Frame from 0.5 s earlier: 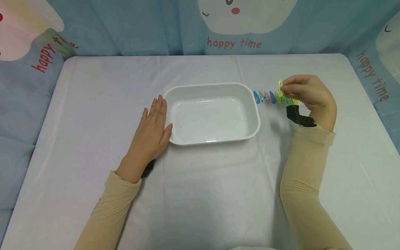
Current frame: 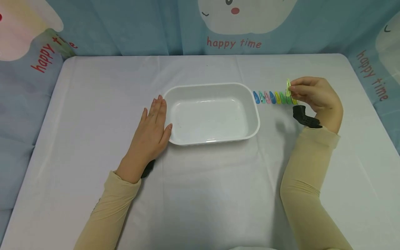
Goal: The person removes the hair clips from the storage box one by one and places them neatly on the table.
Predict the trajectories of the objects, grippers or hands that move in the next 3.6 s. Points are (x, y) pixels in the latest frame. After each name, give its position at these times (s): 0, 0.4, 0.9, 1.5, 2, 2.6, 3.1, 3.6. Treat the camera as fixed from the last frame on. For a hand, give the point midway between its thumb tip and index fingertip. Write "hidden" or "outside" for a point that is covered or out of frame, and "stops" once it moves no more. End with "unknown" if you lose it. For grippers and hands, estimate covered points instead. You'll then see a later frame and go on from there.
yellow-green hair clip: (288, 88) (292, 88) (297, 89) (302, 92) (306, 94) (304, 97) stops
right hand: (289, 85) (292, 86) (297, 87) (303, 89) (307, 91) (305, 94) stops

